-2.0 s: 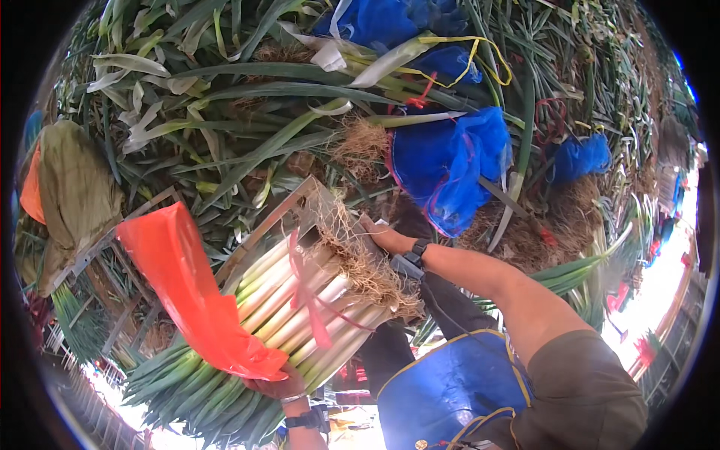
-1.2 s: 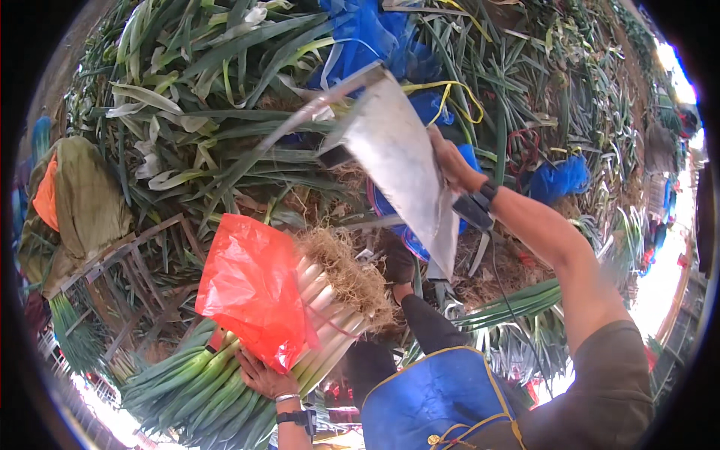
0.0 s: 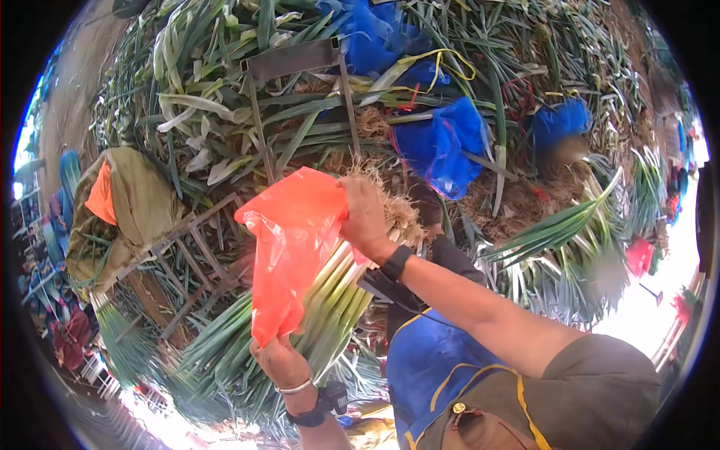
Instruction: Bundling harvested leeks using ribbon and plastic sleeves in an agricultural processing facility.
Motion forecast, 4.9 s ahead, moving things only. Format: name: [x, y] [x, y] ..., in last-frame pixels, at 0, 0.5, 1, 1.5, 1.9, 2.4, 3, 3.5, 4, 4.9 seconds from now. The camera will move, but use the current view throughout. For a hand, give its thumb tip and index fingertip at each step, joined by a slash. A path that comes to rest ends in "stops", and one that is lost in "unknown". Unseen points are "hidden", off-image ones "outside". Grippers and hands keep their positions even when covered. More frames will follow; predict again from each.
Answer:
red plastic bag: [290, 242] [329, 192] [414, 173] [413, 170] [412, 158] [393, 176] [370, 206] [381, 200] [388, 199] [388, 205]
left hand: [266, 318]/[270, 308] [259, 252]/[257, 262] [316, 166]/[310, 171] [335, 146]/[337, 140] [341, 141]/[343, 144] [337, 145]/[343, 149] [296, 201]/[299, 203] [326, 191]/[325, 187] [334, 184]/[339, 175] [356, 185]/[360, 182]
right hand: [338, 209]/[340, 181] [417, 175]/[408, 159] [493, 177]/[494, 173] [472, 198]/[467, 197] [449, 217]/[448, 213] [419, 228]/[416, 221] [402, 246]/[392, 241] [409, 246]/[405, 242] [410, 239]/[407, 235] [401, 242]/[410, 240]

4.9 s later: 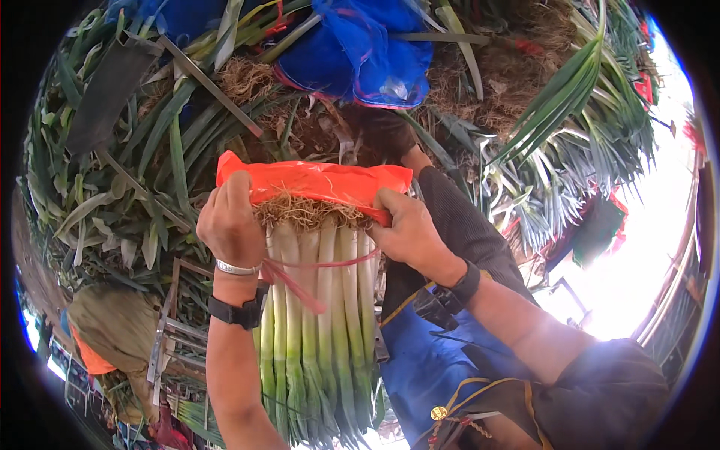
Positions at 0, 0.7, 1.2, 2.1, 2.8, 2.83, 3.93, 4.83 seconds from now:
red plastic bag: [315, 186] [313, 214] [314, 219] [315, 215] [312, 222] stops
left hand: [246, 191]/[245, 184] [248, 264]/[250, 269] [253, 278]/[255, 279] [246, 213]/[253, 211] [239, 202]/[251, 200] [239, 202]/[251, 200] [241, 213]/[252, 213] [249, 226]/[246, 213]
right hand: [373, 225]/[384, 213] [386, 273]/[386, 264] [389, 263]/[388, 256] [358, 217]/[354, 209] [353, 217]/[352, 206] [354, 218]/[352, 207] [360, 232]/[357, 220] [363, 229]/[360, 215]

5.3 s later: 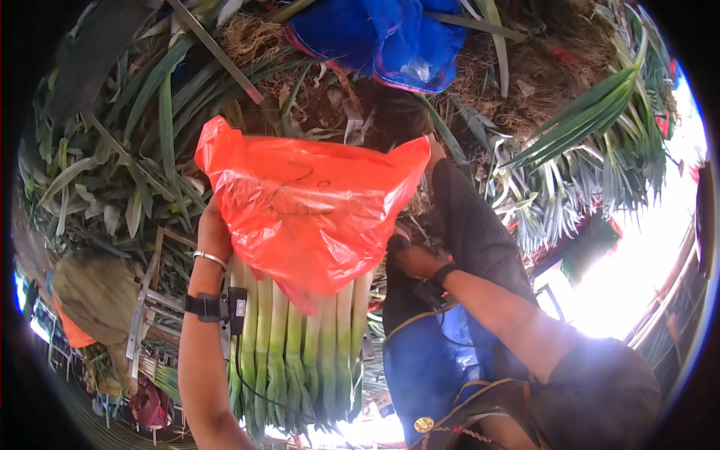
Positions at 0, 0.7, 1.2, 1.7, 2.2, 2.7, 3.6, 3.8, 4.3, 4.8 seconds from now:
blue mesh bag with pink drawstring: [403, 43] [403, 43] [403, 43] outside outside hidden hidden hidden hidden outside
left hand: [238, 204]/[238, 190] [276, 291]/[261, 285] [265, 282]/[263, 278] [232, 276]/[222, 268] [200, 223]/[161, 197] unknown
right hand: [399, 266]/[393, 252] [385, 285]/[391, 279] [398, 285]/[398, 274] [390, 81]/[386, 61] outside unknown

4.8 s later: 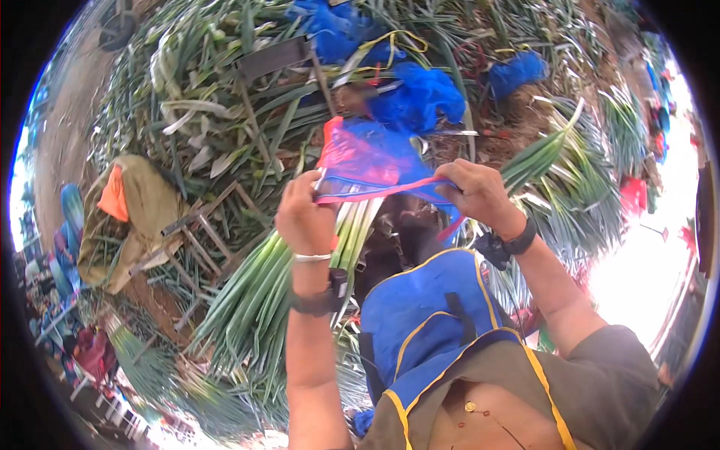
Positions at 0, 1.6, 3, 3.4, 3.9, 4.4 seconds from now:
blue mesh bag with pink drawstring: [380, 166] [411, 112] [350, 157] [355, 157] [342, 189] [355, 178]
left hand: [320, 191]/[320, 174] [324, 115]/[329, 106] [277, 196]/[279, 195] [275, 195]/[281, 195] [273, 260]/[271, 257] [252, 215]/[252, 203]
right hand: [451, 181]/[447, 170] [450, 189]/[449, 178] [372, 235]/[370, 227] [378, 237]/[376, 231] [362, 273]/[359, 271] [378, 193]/[381, 184]

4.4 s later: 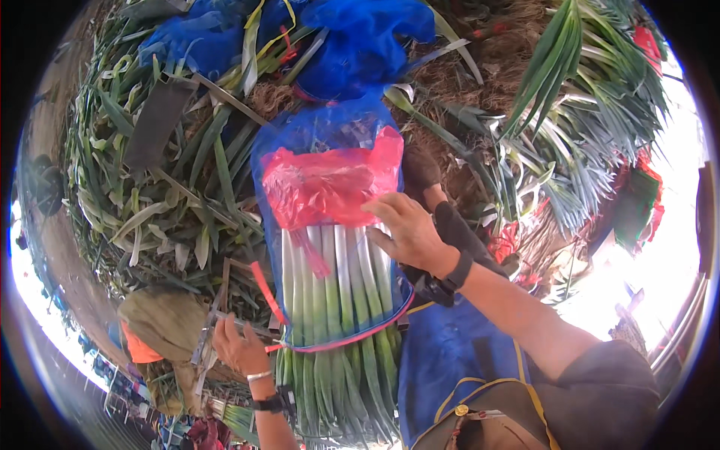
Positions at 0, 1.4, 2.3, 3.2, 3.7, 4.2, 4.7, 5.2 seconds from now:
blue mesh bag with pink drawstring: [332, 225] [333, 216] [334, 213] [334, 210] [336, 214] [328, 222] [321, 225] [331, 221]
left hand: [249, 326]/[239, 315] [280, 234]/[280, 233] [293, 245]/[285, 234] [283, 241]/[281, 238] [257, 261]/[262, 256] [270, 259]/[270, 256] [268, 269]/[269, 260] [270, 251]/[270, 249]
right hand: [377, 226]/[376, 212] [356, 222]/[360, 216] [353, 229]/[357, 221] [351, 228]/[355, 220] [384, 239]/[379, 225] [393, 226]/[396, 227] [389, 219]/[383, 215] [399, 240]/[401, 244]

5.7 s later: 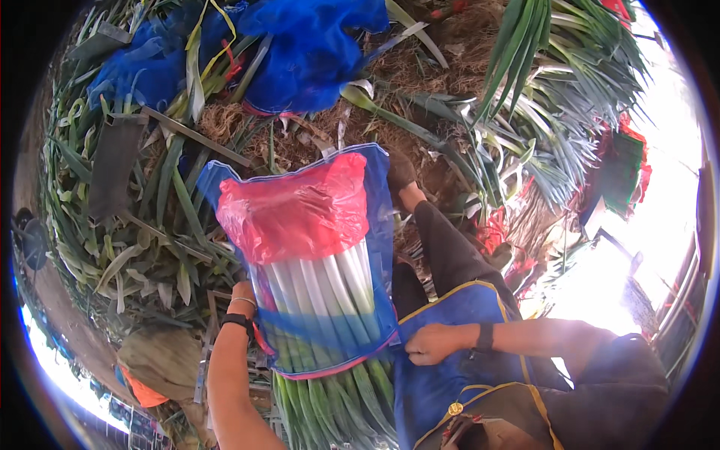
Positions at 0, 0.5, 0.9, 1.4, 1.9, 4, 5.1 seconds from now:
blue mesh bag with yellow drawstring: [214, 32] [214, 32] [214, 32] [214, 32] [214, 32] [187, 57] hidden
left hand: [261, 291]/[257, 290] [250, 275]/[250, 270] [247, 266]/[245, 268] [255, 291]/[252, 293] [255, 311]/[253, 303] [368, 400]/[368, 403] outside/[332, 437]
right hand: [412, 356]/[418, 351] [389, 305]/[397, 304] [368, 288]/[375, 294] [368, 326]/[377, 326] [372, 360]/[366, 341] [213, 61]/[216, 63] outside/[244, 445]

